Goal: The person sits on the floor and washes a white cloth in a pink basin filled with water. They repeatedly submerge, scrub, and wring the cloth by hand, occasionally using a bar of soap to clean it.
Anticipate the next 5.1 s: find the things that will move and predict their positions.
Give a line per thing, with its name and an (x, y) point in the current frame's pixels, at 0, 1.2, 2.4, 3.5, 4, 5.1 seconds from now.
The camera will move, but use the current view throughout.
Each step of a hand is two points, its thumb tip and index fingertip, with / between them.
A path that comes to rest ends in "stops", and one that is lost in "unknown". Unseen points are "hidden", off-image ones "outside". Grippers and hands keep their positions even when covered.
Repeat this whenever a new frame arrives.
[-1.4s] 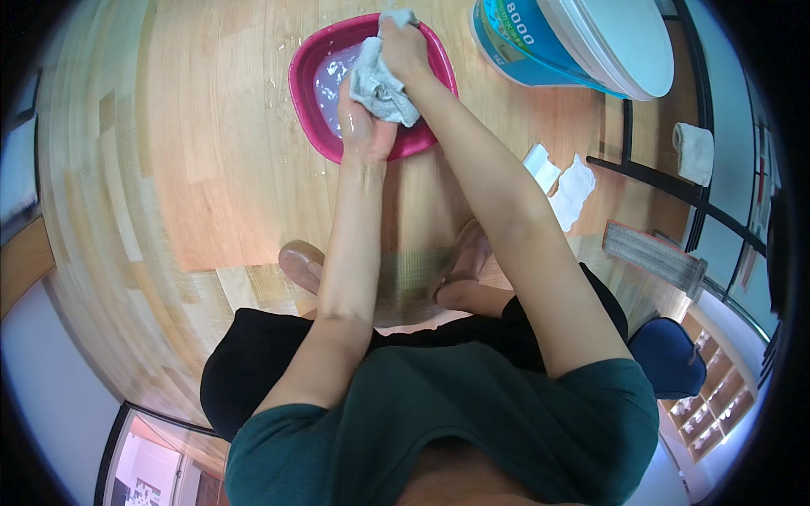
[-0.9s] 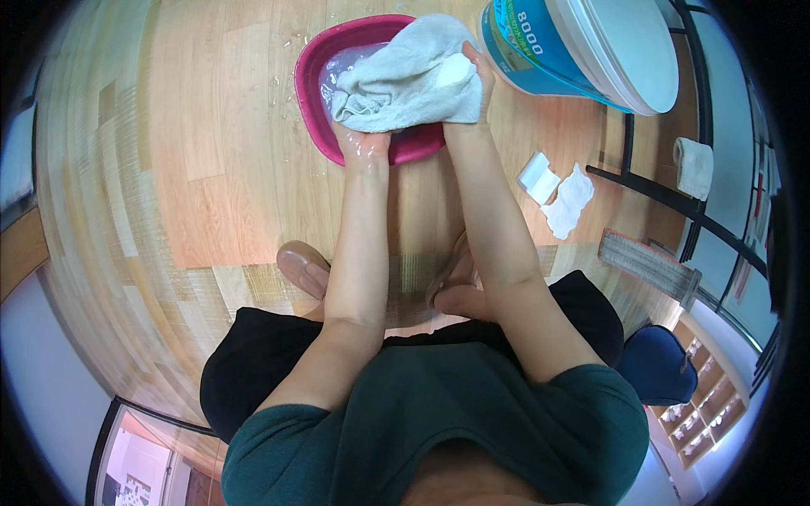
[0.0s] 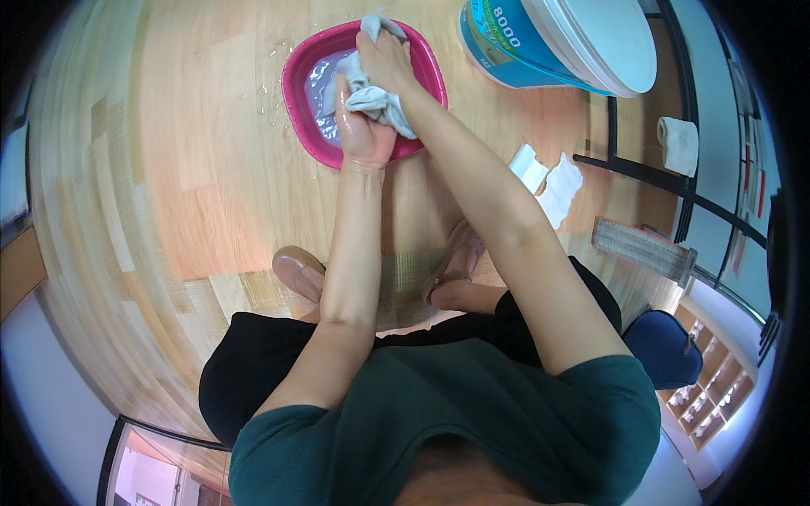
white cloth: (376, 95) (385, 96) (359, 101) (354, 94) (354, 86) (378, 79)
white bar of soap: hidden (518, 96) (511, 160) stops
left hand: (337, 78)/(364, 55) (321, 80)/(354, 56) (334, 71)/(368, 59) (336, 80)/(355, 73) (354, 79)/(373, 73) (331, 76)/(330, 75)
right hand: (351, 44)/(362, 34) (505, 89)/(498, 91) (362, 129)/(372, 115) (344, 121)/(341, 99) (363, 69)/(363, 58) (388, 48)/(386, 32)

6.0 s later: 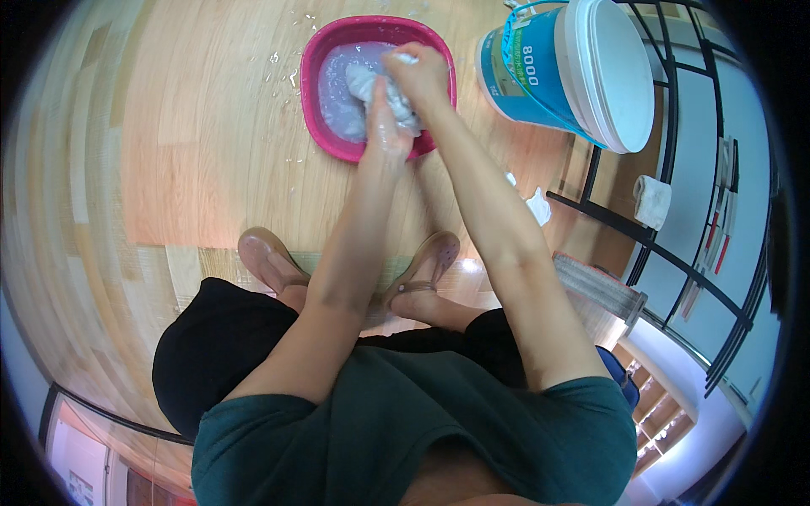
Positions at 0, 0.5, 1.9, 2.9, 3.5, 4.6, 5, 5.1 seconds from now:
white cloth: (380, 92) (371, 91) (408, 92) (364, 92) (381, 93) (400, 100) (374, 85) (370, 99)
left hand: (376, 76)/(403, 73) (357, 76)/(385, 76) (375, 66)/(400, 61) (364, 78)/(383, 72) (375, 74)/(392, 72) (366, 69)/(384, 65) (354, 69)/(379, 67) (348, 76)/(378, 71)
right hand: (384, 64)/(394, 61) (372, 100)/(374, 85) (413, 60)/(401, 59) (367, 104)/(370, 81) (395, 73)/(387, 58) (416, 95)/(424, 89) (370, 81)/(377, 70) (360, 97)/(368, 72)

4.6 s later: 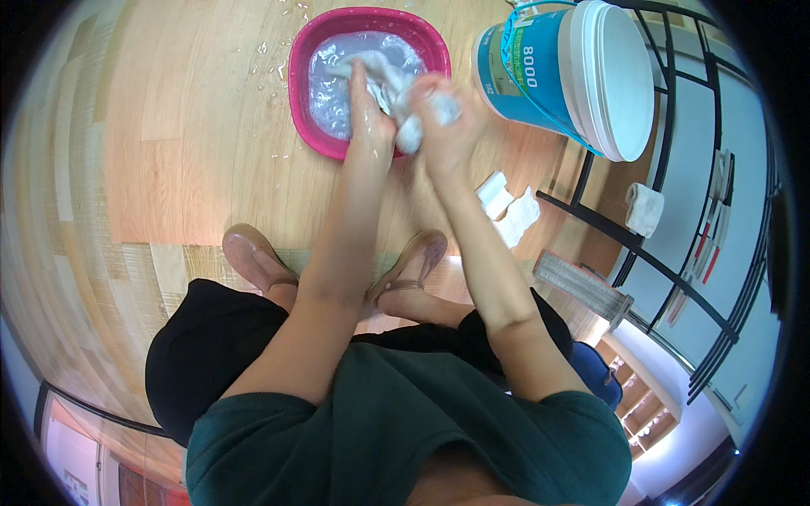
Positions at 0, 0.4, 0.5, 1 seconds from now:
white cloth: (400, 96) (373, 78) (368, 93) (377, 91)
left hand: (366, 61)/(385, 57) (353, 60)/(380, 60) (347, 67)/(378, 63) (363, 76)/(382, 67)
right hand: (418, 94)/(427, 88) (370, 75)/(378, 63) (358, 91)/(369, 66) (373, 66)/(373, 53)

